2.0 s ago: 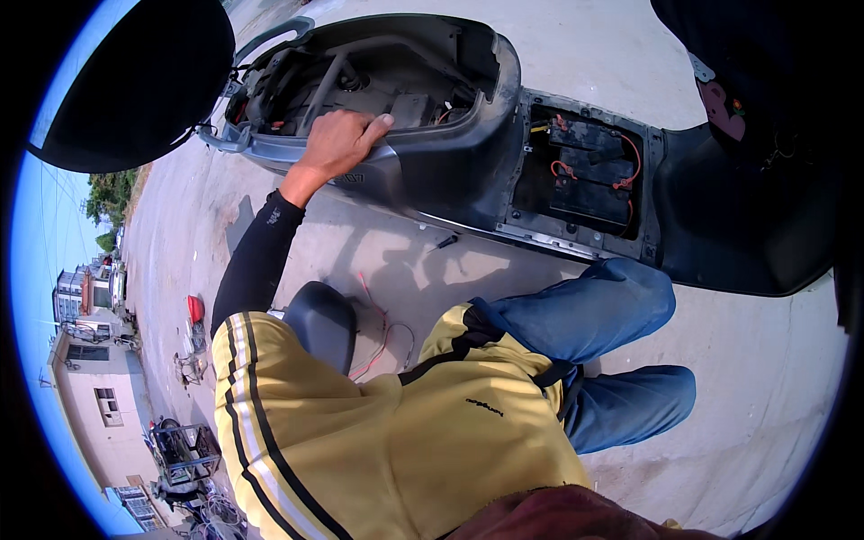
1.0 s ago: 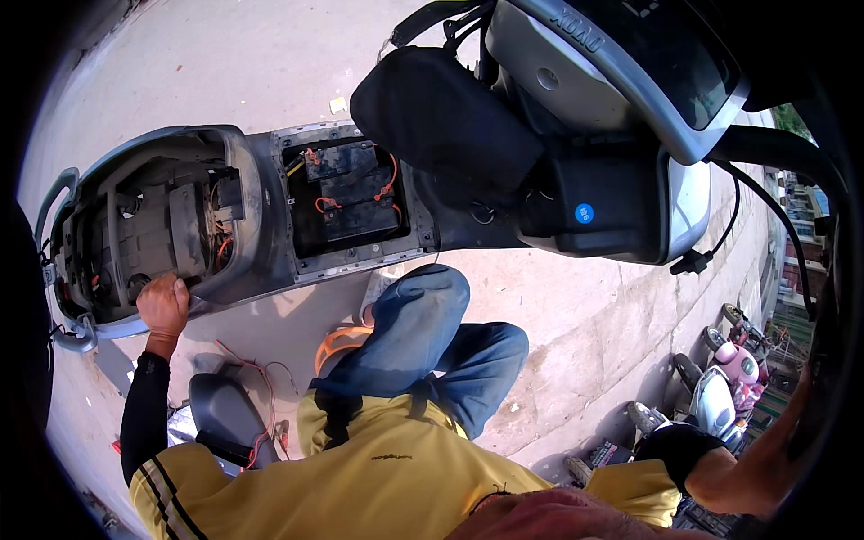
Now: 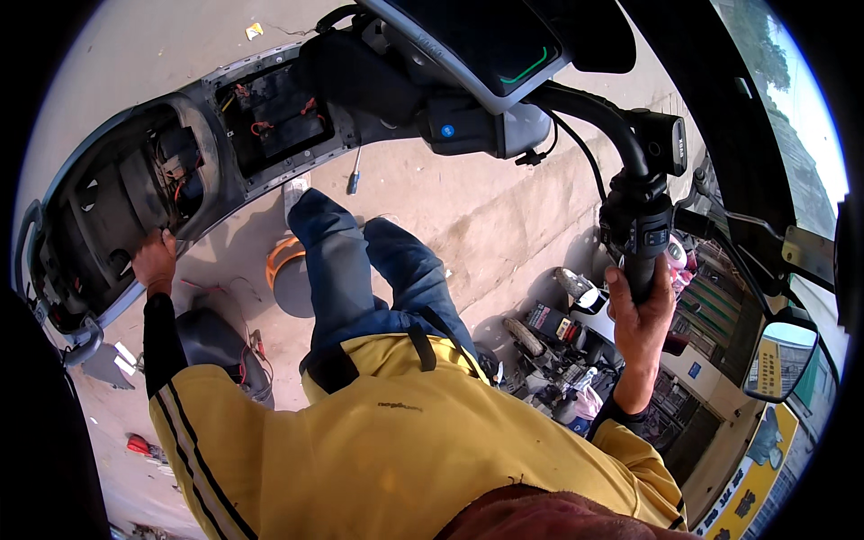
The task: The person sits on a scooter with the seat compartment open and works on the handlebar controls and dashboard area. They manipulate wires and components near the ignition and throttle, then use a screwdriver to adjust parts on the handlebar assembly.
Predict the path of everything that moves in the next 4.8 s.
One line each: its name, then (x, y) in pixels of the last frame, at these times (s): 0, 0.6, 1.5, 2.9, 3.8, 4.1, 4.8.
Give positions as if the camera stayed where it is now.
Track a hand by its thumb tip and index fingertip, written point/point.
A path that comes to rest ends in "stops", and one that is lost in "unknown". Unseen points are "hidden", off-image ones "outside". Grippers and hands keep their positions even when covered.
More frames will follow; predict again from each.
small black wired switch: (531, 158) (531, 158) (545, 179) (548, 164) (533, 162) (533, 151) (536, 149)
black throttle grip: (639, 270) (627, 268) (613, 256) (612, 249) (617, 249) (615, 247) (603, 245)
left hand: (165, 229)/(158, 237) (418, 200)/(420, 189) (527, 179)/(532, 154) (533, 164)/(557, 147) (516, 168)/(530, 147) (518, 158)/(527, 140) (527, 160)/(525, 139)
right hand: (610, 272)/(631, 250) (599, 266)/(620, 245) (598, 253)/(627, 231) (591, 252)/(611, 236) (594, 260)/(592, 240) (591, 262)/(588, 244) (593, 248)/(624, 219)

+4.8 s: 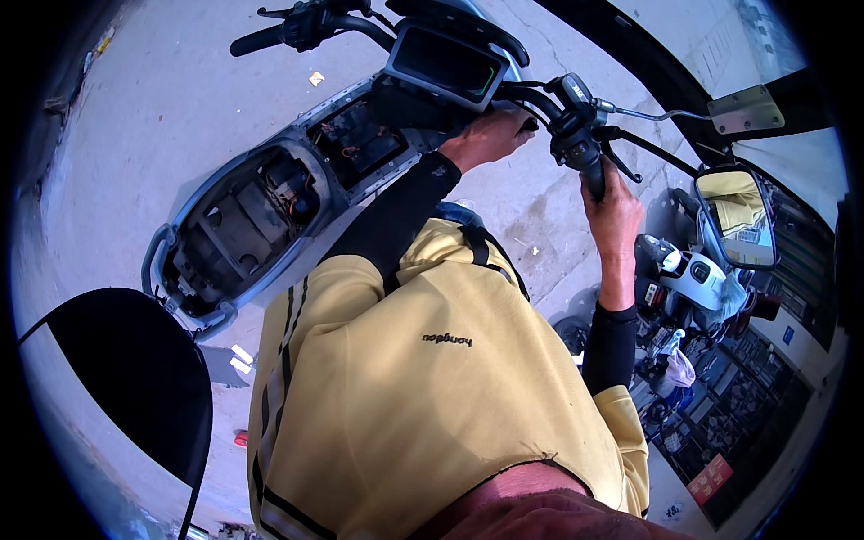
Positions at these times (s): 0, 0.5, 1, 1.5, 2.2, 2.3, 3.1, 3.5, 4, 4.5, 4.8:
right hand: (587, 181)/(602, 154) (576, 187)/(581, 172) (586, 178)/(601, 155) (586, 177)/(601, 153) (584, 180)/(595, 158) (585, 179)/(598, 156) (570, 182)/(580, 174) (571, 181)/(582, 170) (576, 184)/(587, 171) (577, 183)/(584, 173) (579, 182)/(592, 168)

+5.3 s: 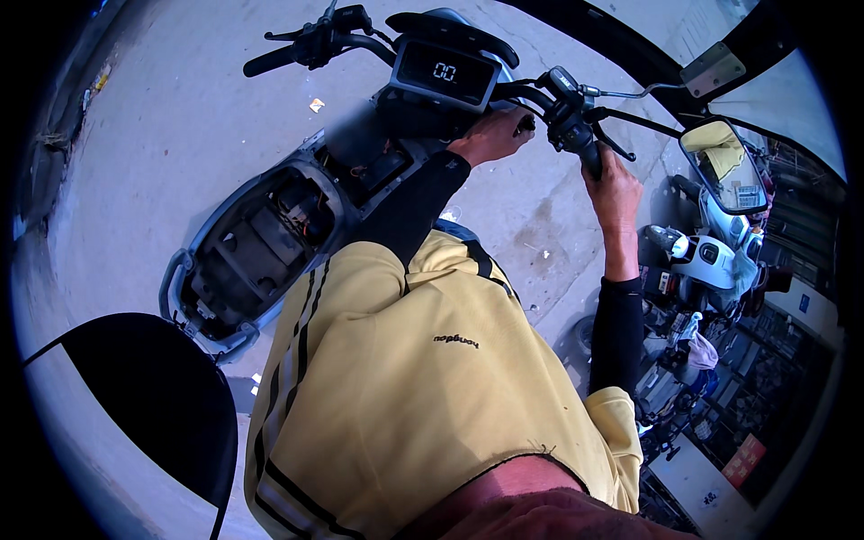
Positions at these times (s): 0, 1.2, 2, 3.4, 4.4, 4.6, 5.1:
small black wired switch: (525, 123) (516, 128) (504, 145) (509, 132) stops
left hand: (530, 133)/(527, 120) (513, 127)/(526, 126) (504, 133)/(513, 126) (520, 141)/(522, 121) stops
right hand: (589, 165)/(597, 144) (587, 161)/(604, 137) (582, 157)/(604, 126) (570, 168)/(582, 166) (580, 159)/(594, 153) (572, 163)/(589, 159) (573, 167)/(583, 169)

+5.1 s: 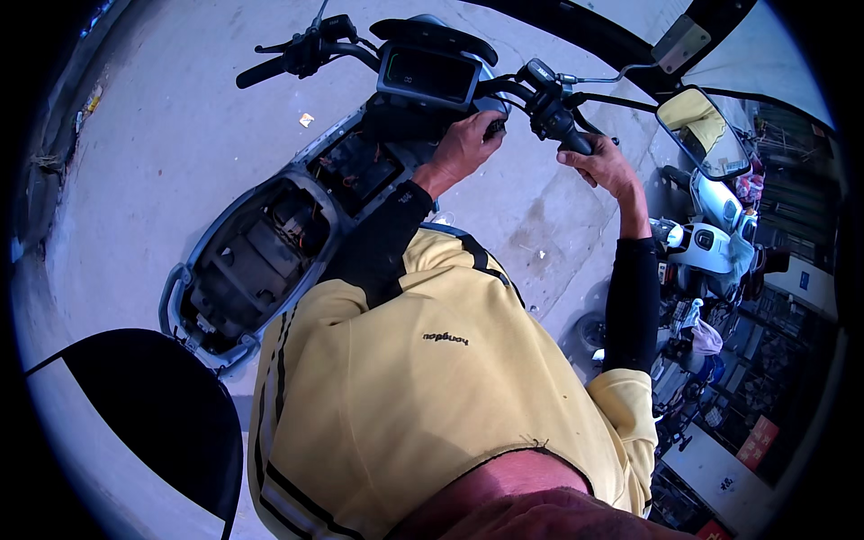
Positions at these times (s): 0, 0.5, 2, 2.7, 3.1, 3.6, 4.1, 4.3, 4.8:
left hand: (502, 135)/(500, 116) (503, 134)/(500, 117) (505, 135)/(503, 114) (495, 151)/(489, 131) (444, 148)/(438, 142) (443, 145)/(440, 148) (445, 138)/(444, 146) (441, 131)/(446, 142) (439, 133)/(442, 140)
right hand: (558, 156)/(568, 157) (565, 150)/(574, 141) (562, 152)/(573, 145) (562, 149)/(575, 138) (561, 153)/(575, 145) stops

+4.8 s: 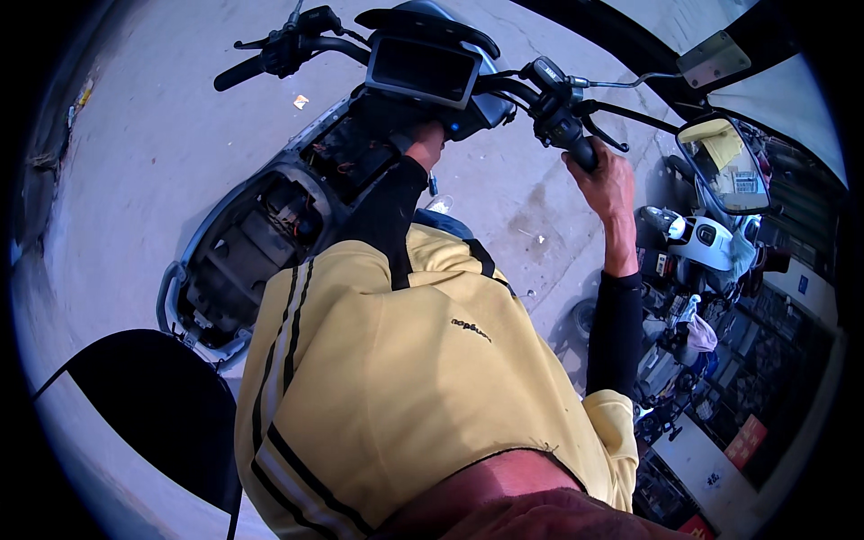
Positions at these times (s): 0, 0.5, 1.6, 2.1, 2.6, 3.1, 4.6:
small black wired switch: (509, 117) (509, 117) (500, 140) (502, 143) (489, 142) (484, 137) (501, 135)
left hand: (437, 121)/(441, 129) (459, 149)/(449, 134) (505, 155)/(504, 132) (507, 159)/(508, 133) (503, 148)/(501, 126) (492, 142)/(498, 127) (511, 144)/(512, 120)

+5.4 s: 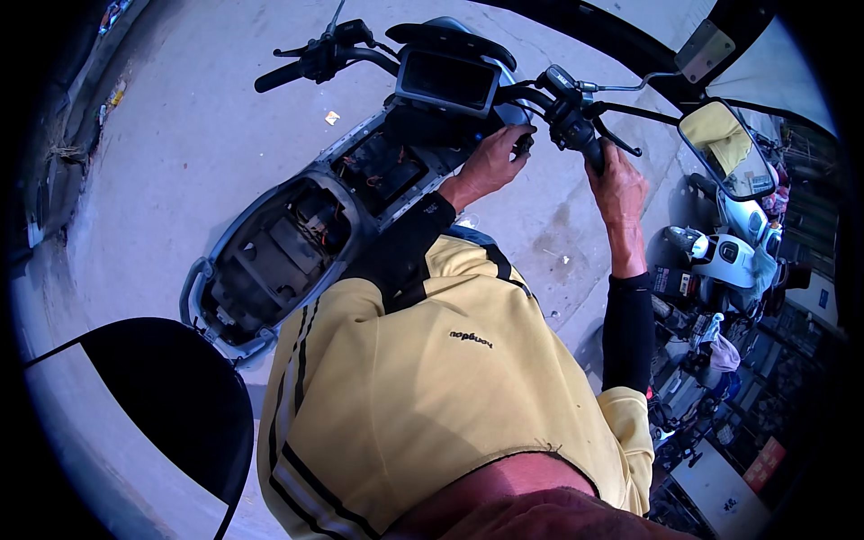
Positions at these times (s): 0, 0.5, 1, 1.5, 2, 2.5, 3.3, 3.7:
right hand: (591, 160)/(601, 143) (579, 163)/(588, 161) (582, 163)/(593, 157) (584, 162)/(597, 150) (586, 161)/(598, 149) (583, 162)/(596, 155) (592, 159)/(601, 141) (592, 161)/(601, 142)

